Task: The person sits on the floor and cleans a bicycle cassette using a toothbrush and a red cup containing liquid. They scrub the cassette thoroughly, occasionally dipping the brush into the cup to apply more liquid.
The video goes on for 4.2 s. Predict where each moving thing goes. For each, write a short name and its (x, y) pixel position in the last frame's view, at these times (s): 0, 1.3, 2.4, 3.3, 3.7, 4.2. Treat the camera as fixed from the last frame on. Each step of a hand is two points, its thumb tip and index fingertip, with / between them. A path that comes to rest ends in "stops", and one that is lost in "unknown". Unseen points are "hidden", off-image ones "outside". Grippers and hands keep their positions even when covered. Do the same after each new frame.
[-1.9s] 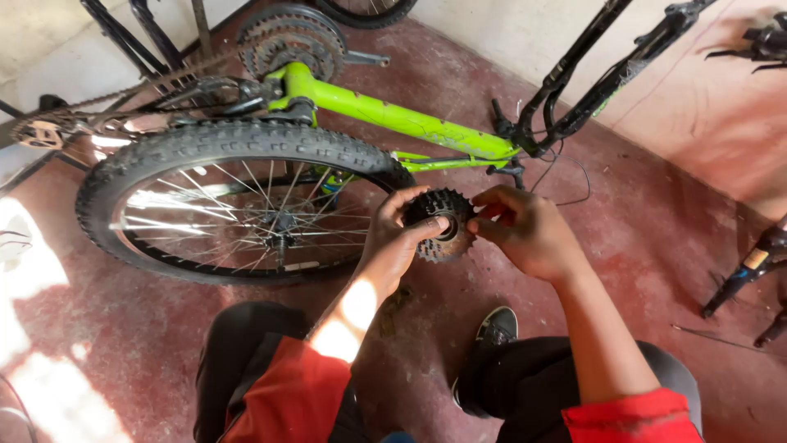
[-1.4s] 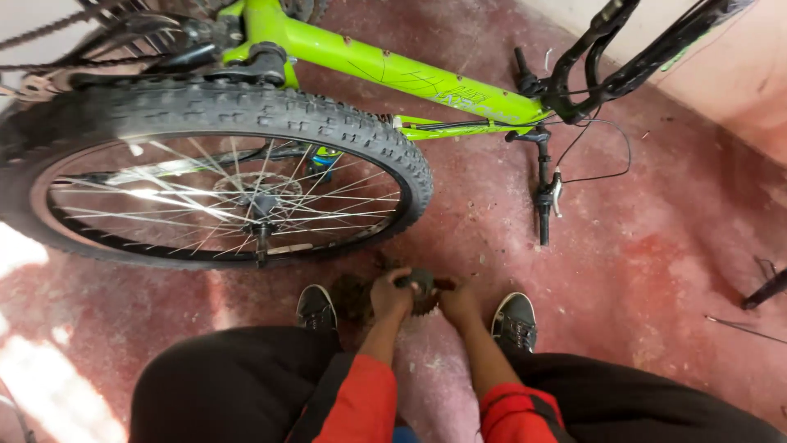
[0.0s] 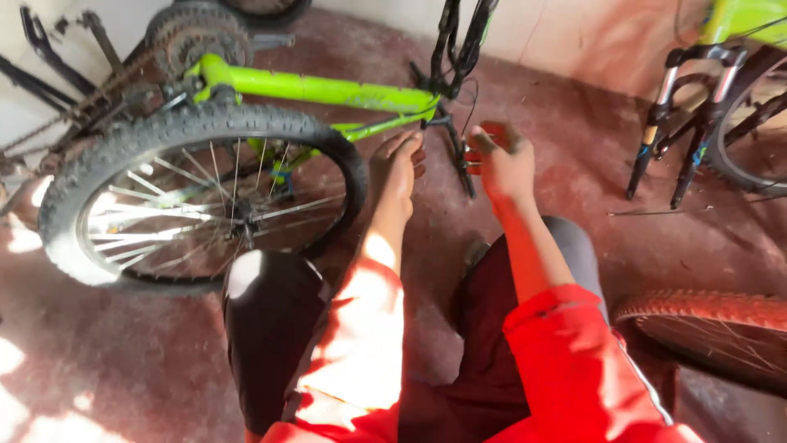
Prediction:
left hand: (418, 135)/(415, 131) outside outside (712, 432)/(710, 411) (724, 439)/(724, 416) (722, 409)/(723, 385)
right hand: (476, 130)/(480, 128) outside outside outside outside outside

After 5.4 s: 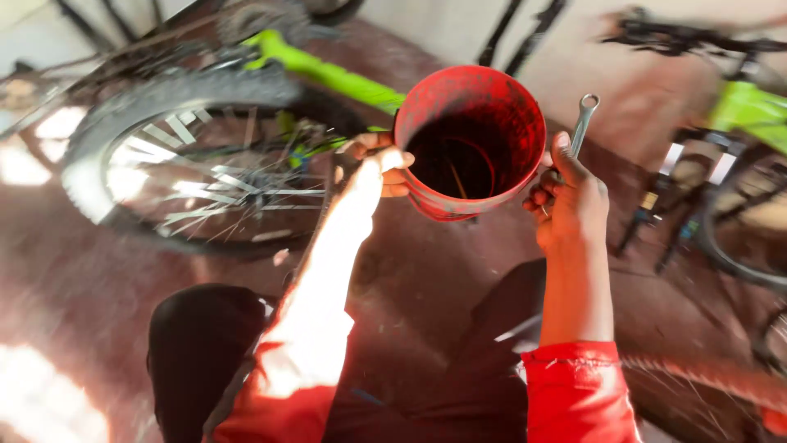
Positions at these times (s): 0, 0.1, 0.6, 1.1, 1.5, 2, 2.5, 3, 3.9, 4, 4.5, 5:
metal bicycle cassette: hidden hidden hidden (358, 278) (358, 278) (372, 267) (380, 269) (386, 266) (384, 211) (392, 213) (400, 216) (379, 244)
red plastic cup: (470, 140) (427, 151) (404, 215) (419, 226) (424, 208) (424, 208) (424, 206) (418, 207) (425, 218) (428, 216) (430, 216) (416, 238)
silver wrench: (571, 153) (516, 154) (465, 226) (463, 237) (469, 256) (470, 243) stops
yellow toothbrush: (456, 178) (420, 182) (405, 236) (416, 241) (421, 221) (421, 221) (421, 221) (421, 221) (416, 240) hidden hidden hidden
left hand: (408, 156)/(397, 143) (382, 175)/(372, 166) (379, 235)/(366, 234) (400, 255)/(392, 248) (395, 234)/(386, 236) (377, 283)/(361, 275) (383, 287)/(364, 278) (391, 288)/(368, 276) (406, 225)/(386, 225) (411, 229)/(391, 224) (409, 237)/(395, 222) (390, 258)/(373, 252)
right hand: (566, 135)/(547, 162) (521, 135)/(501, 162) (463, 225)/(458, 237) (462, 235)/(455, 245) (469, 261)/(461, 265) (475, 226)/(474, 239) (451, 219)/(454, 213) (445, 222)/(447, 214) (419, 254)/(427, 255) (420, 251)/(425, 255) (424, 260)/(427, 267) (440, 256)/(442, 261)

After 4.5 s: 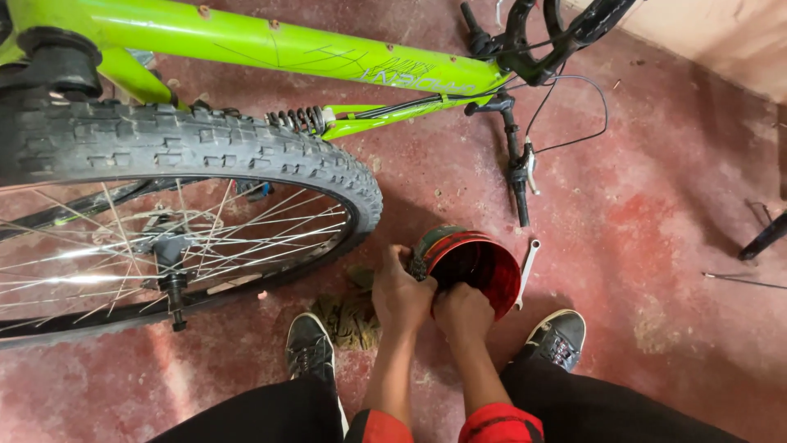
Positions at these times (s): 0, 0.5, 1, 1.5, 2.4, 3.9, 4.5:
metal bicycle cassette: (417, 267) (381, 300) (385, 300) (391, 301) (573, 399) (549, 361) (553, 369)
red plastic cup: (470, 273) (443, 312) (469, 334) stops
yellow toothbrush: hidden hidden (484, 307) (516, 319) (632, 355) (637, 343) (614, 367)
left hand: (430, 281)/(408, 256) (400, 305)/(374, 290) (405, 312)/(378, 305) (405, 303)/(389, 265) (583, 394)/(568, 287) (559, 343)/(539, 265) (566, 355)/(550, 272)
right hand: (452, 296)/(457, 309) (477, 290)/(479, 289) (498, 308)/(492, 305) (566, 324)/(534, 315) (628, 323)/(609, 323) (614, 331)/(626, 331) (596, 343)/(612, 343)

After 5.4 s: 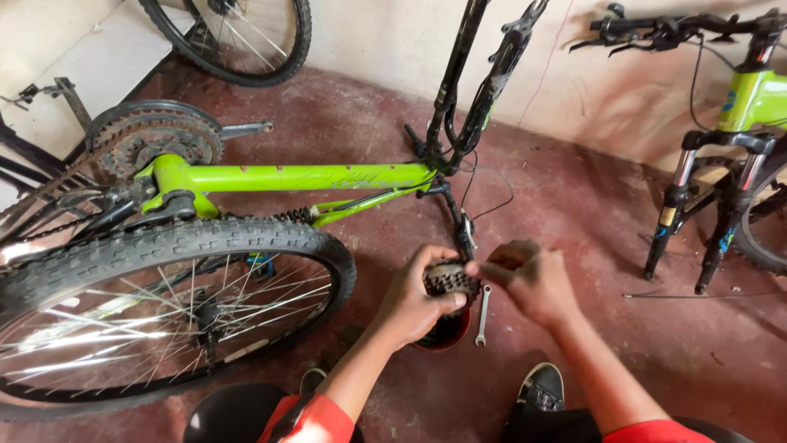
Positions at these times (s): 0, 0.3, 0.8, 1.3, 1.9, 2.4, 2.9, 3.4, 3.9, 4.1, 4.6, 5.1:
yellow toothbrush: (470, 267) (479, 263) (479, 267) (465, 279) (467, 271) (479, 266) (463, 273) (486, 263) (464, 270) (484, 264) (473, 263) (482, 258)
right hand: (478, 274)/(484, 274) (486, 268)/(494, 269) (486, 272)/(496, 273) (474, 280)/(479, 281) (475, 275)/(485, 274) (488, 269)/(496, 268) (469, 276)/(489, 280) (496, 269)/(508, 269) (470, 276)/(483, 276) (490, 266)/(506, 272) (483, 269)/(494, 271) (483, 264)/(502, 271)

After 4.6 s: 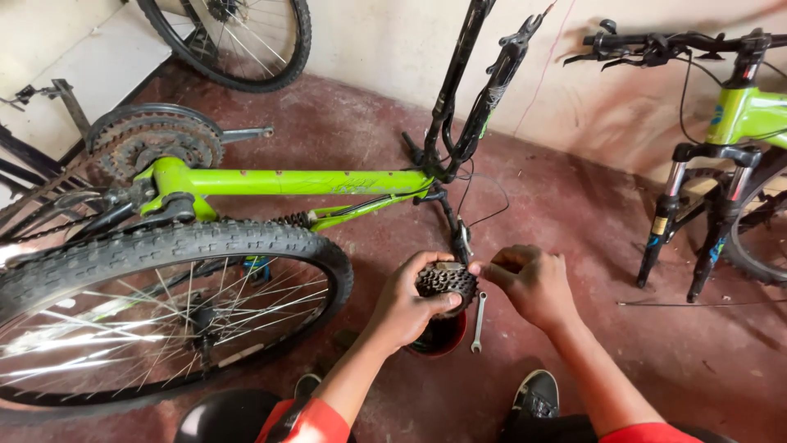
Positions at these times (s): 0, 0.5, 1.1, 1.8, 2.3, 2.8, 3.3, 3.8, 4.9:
metal bicycle cassette: (445, 287) (442, 279) (418, 272) (415, 329) (416, 329) (411, 309) (420, 281) (432, 267) (447, 274)
red plastic cup: (437, 329) (437, 329) (437, 329) (431, 308) (438, 313) (441, 326) stops
yellow toothbrush: (471, 267) (480, 262) (491, 280) hidden hidden (456, 316) (493, 279) (484, 269) (476, 273)
left hand: (462, 301)/(455, 259) (459, 294)/(447, 252) (434, 282)/(409, 261) (425, 337)/(406, 324) (423, 339)/(407, 326) (425, 319)/(401, 308) (442, 285)/(412, 257) (452, 292)/(437, 242) (474, 298)/(471, 254)
right hand: (480, 273)/(492, 275) (481, 268)/(499, 275) (502, 285)/(503, 280) (452, 342)/(450, 336) (443, 360)/(444, 357) (467, 320)/(468, 319) (514, 289)/(511, 288) (500, 273)/(492, 268) (480, 276)/(486, 268)

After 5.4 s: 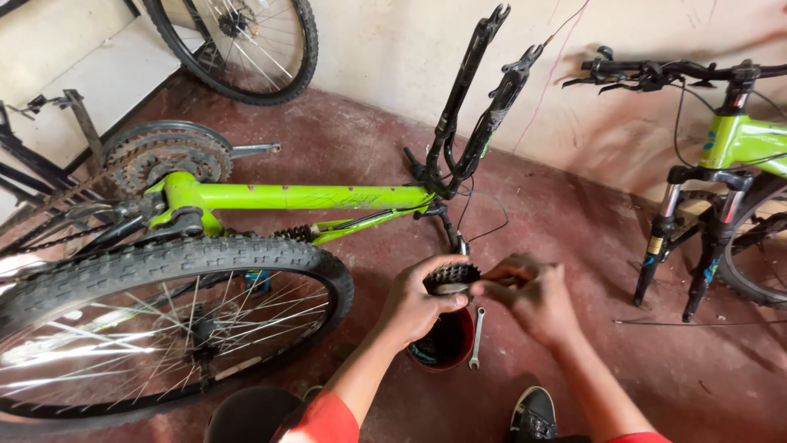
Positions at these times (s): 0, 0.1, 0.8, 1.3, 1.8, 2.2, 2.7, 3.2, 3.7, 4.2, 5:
metal bicycle cassette: (451, 279) (448, 280) (440, 272) (445, 275) (443, 274) (416, 259) (446, 283) (438, 281) (417, 266) (449, 277) (418, 251)
yellow toothbrush: (471, 288) (469, 287) (488, 273) (477, 270) (483, 270) (451, 280) (477, 293) (489, 282) (434, 303) (497, 284) (499, 279)
left hand: (470, 302)/(469, 258) (471, 303)/(469, 258) (453, 280)/(436, 243) (455, 272)/(436, 243) (445, 266)/(434, 243) (423, 261)/(400, 239) (463, 291)/(462, 270) (442, 277)/(438, 250) (428, 277)/(420, 254) (452, 290)/(451, 264) (409, 253)/(396, 231)
right hand: (478, 293)/(482, 287) (473, 291)/(479, 286) (494, 279)/(498, 278) (478, 277)/(489, 275) (483, 268)/(503, 270) (461, 298)/(475, 298) (489, 300)/(493, 285) (502, 282)/(504, 286) (437, 330)/(442, 335) (509, 289)/(515, 290) (509, 282)/(505, 301)

